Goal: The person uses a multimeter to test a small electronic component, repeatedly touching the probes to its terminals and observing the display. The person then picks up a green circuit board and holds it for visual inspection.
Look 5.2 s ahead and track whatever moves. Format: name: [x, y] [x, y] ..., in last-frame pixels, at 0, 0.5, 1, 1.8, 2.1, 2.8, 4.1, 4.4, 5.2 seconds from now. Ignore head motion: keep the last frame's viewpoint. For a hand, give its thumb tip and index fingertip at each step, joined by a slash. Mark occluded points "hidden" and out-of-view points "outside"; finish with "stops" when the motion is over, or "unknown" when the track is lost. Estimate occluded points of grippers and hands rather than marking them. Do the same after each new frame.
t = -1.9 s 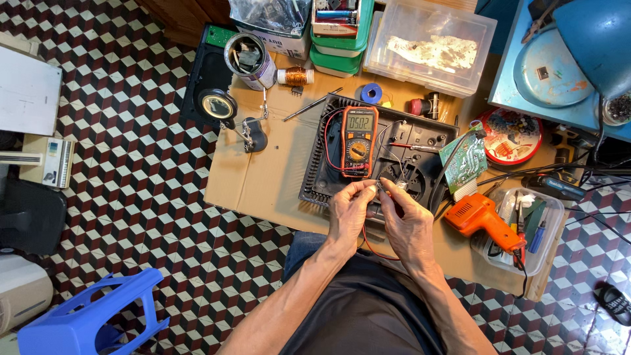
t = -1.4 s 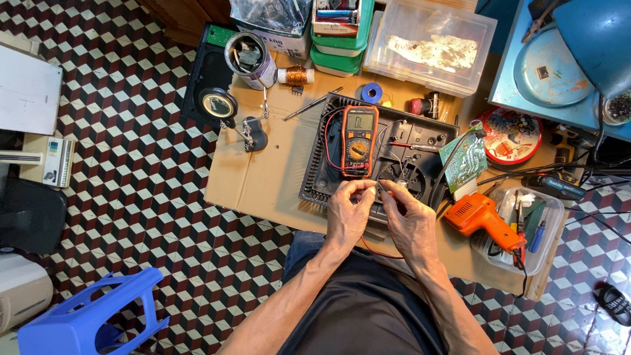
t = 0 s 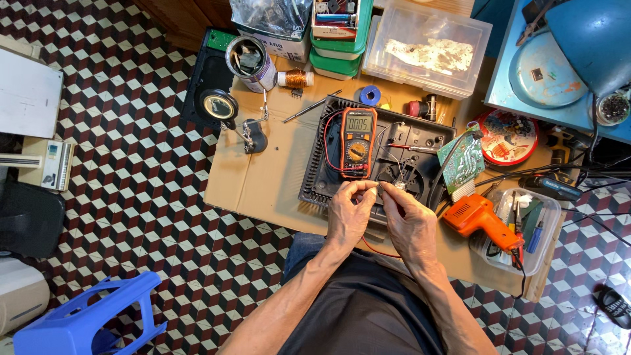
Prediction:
small electronic component: [380, 185] [380, 185] [381, 186] [383, 186] [383, 186] [382, 186] [380, 186] [388, 182] [352, 167]
black multimeter probe: [360, 196] [360, 196] [360, 197] [362, 197] [362, 197] [361, 197] [359, 198] [370, 204] [332, 189]
red multimeter probe: [397, 205] [398, 206] [399, 207] [400, 207] [401, 207] [400, 207] [399, 207] [420, 197] hidden
left hand: [373, 190]/[374, 186] [375, 191]/[376, 186] [376, 191]/[377, 187] [377, 192]/[378, 187] [378, 192]/[379, 188] [377, 191]/[378, 188] [375, 191]/[375, 187] [379, 185]/[384, 181] [342, 169]/[348, 166]
right hand: [384, 196]/[385, 182] [386, 197]/[387, 183] [386, 198]/[387, 184] [387, 198]/[389, 184] [388, 197]/[389, 184] [388, 197]/[389, 183] [387, 198]/[387, 182] [407, 190]/[403, 184] [403, 161]/[405, 159]

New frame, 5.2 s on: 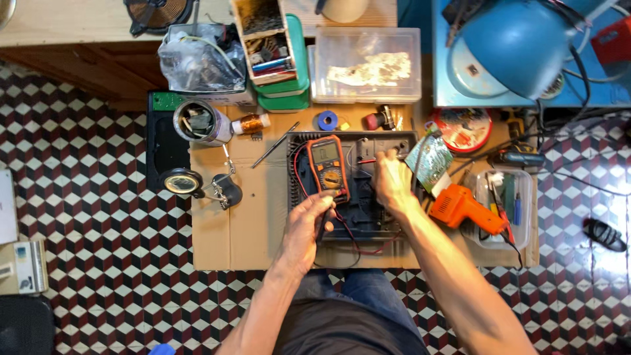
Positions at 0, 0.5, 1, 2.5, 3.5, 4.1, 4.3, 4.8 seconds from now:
small electronic component: [335, 194] [315, 200] [315, 192] [379, 154] [377, 163] stops
small red-shafted screwdriver: [377, 161] [384, 166] [382, 165] [428, 171] [426, 180] [421, 184] stops
black multimeter probe: [323, 221] [309, 226] [309, 218] [363, 180] [356, 189] stops
left hand: [327, 200]/[332, 194] [308, 206]/[314, 201] [307, 198]/[314, 193] [368, 161]/[376, 156] [369, 166]/[374, 164] stops
right hand: [381, 167]/[381, 164] [390, 166]/[389, 161] [393, 167]/[393, 159] [435, 189]/[435, 169] [434, 194]/[434, 176] [428, 199]/[427, 181] stops

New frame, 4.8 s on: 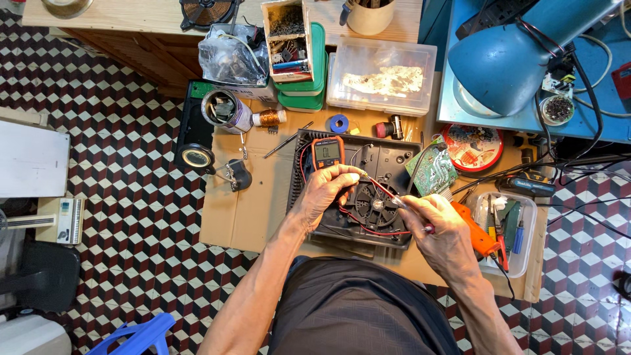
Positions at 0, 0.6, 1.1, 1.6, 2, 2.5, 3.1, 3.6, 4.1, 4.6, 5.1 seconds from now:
right hand: [402, 214]/[405, 198] [395, 216]/[399, 199] [393, 221]/[397, 203] [393, 221]/[394, 207] [394, 220]/[391, 210] [398, 220]/[390, 212] [406, 217]/[390, 219] [386, 221]/[390, 203] [391, 214]/[383, 206] [387, 215]/[392, 198] [390, 215]/[393, 199]

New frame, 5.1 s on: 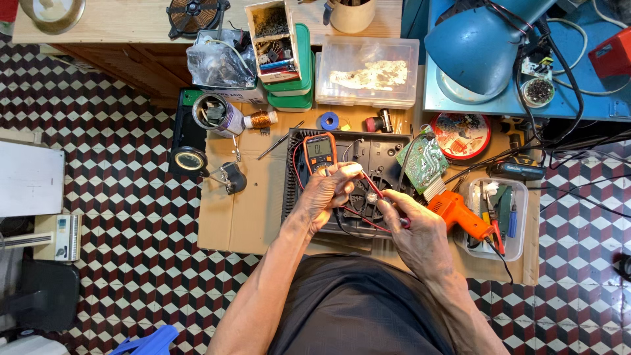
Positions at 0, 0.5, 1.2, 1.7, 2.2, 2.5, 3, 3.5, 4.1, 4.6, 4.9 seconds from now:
small electronic component: [361, 170] [366, 170] [364, 173] [365, 174] [364, 177] [347, 182] [347, 196] [340, 187] [356, 185] stops
small red-shafted screwdriver: [383, 197] [387, 200] [387, 200] [388, 201] [386, 203] [378, 192] [337, 178] stops
black multimeter probe: [332, 195] [337, 194] [336, 196] [338, 196] [336, 198] [323, 206] [315, 209] [306, 209] [320, 225] [323, 201] [322, 201]
red multimeter probe: hidden hidden hidden hidden hidden hidden [366, 214] [372, 210] stops
left hand: [353, 169]/[357, 170] [360, 169]/[364, 169] [357, 171]/[361, 171] [356, 172]/[361, 171] [354, 175]/[359, 174] [346, 181]/[347, 185] [341, 196]/[341, 198] [325, 187]/[337, 195] [320, 204]/[333, 218] [338, 193]/[350, 185] [339, 195]/[350, 190]
right hand: [381, 207]/[383, 191] [395, 202]/[378, 201] [390, 207]/[383, 202] [385, 207]/[391, 195] [385, 212]/[391, 198] [380, 199]/[382, 194] [344, 205]/[345, 193] [349, 197]/[349, 189] [360, 193]/[361, 186] [355, 196]/[357, 186] [353, 195]/[357, 186]

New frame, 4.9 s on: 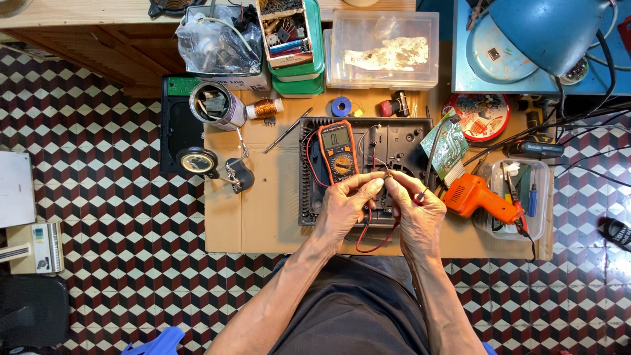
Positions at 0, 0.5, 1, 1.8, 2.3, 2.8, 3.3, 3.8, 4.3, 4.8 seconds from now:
small electronic component: [387, 175] [385, 176] [382, 176] [388, 179] [394, 179] [400, 179] [384, 172] [373, 172] [374, 174] [378, 174]
red multimeter probe: [415, 198] [414, 199] [411, 200] [408, 207] [406, 209] [401, 201] [401, 203] [394, 196] stops
left hand: [378, 184]/[384, 177] [377, 185]/[383, 180] [375, 182]/[379, 181] [381, 183]/[382, 175] [385, 183]/[387, 178] [391, 184]/[393, 177] [377, 177]/[380, 172] [367, 174]/[367, 168] [369, 176]/[368, 171] [371, 180]/[370, 173]
right hand: [390, 183]/[390, 172] [388, 184]/[389, 173] [384, 186]/[386, 174] [402, 181]/[391, 182] [405, 180]/[395, 187] [411, 181]/[398, 187] [413, 175]/[386, 171] [378, 188]/[379, 174] stops

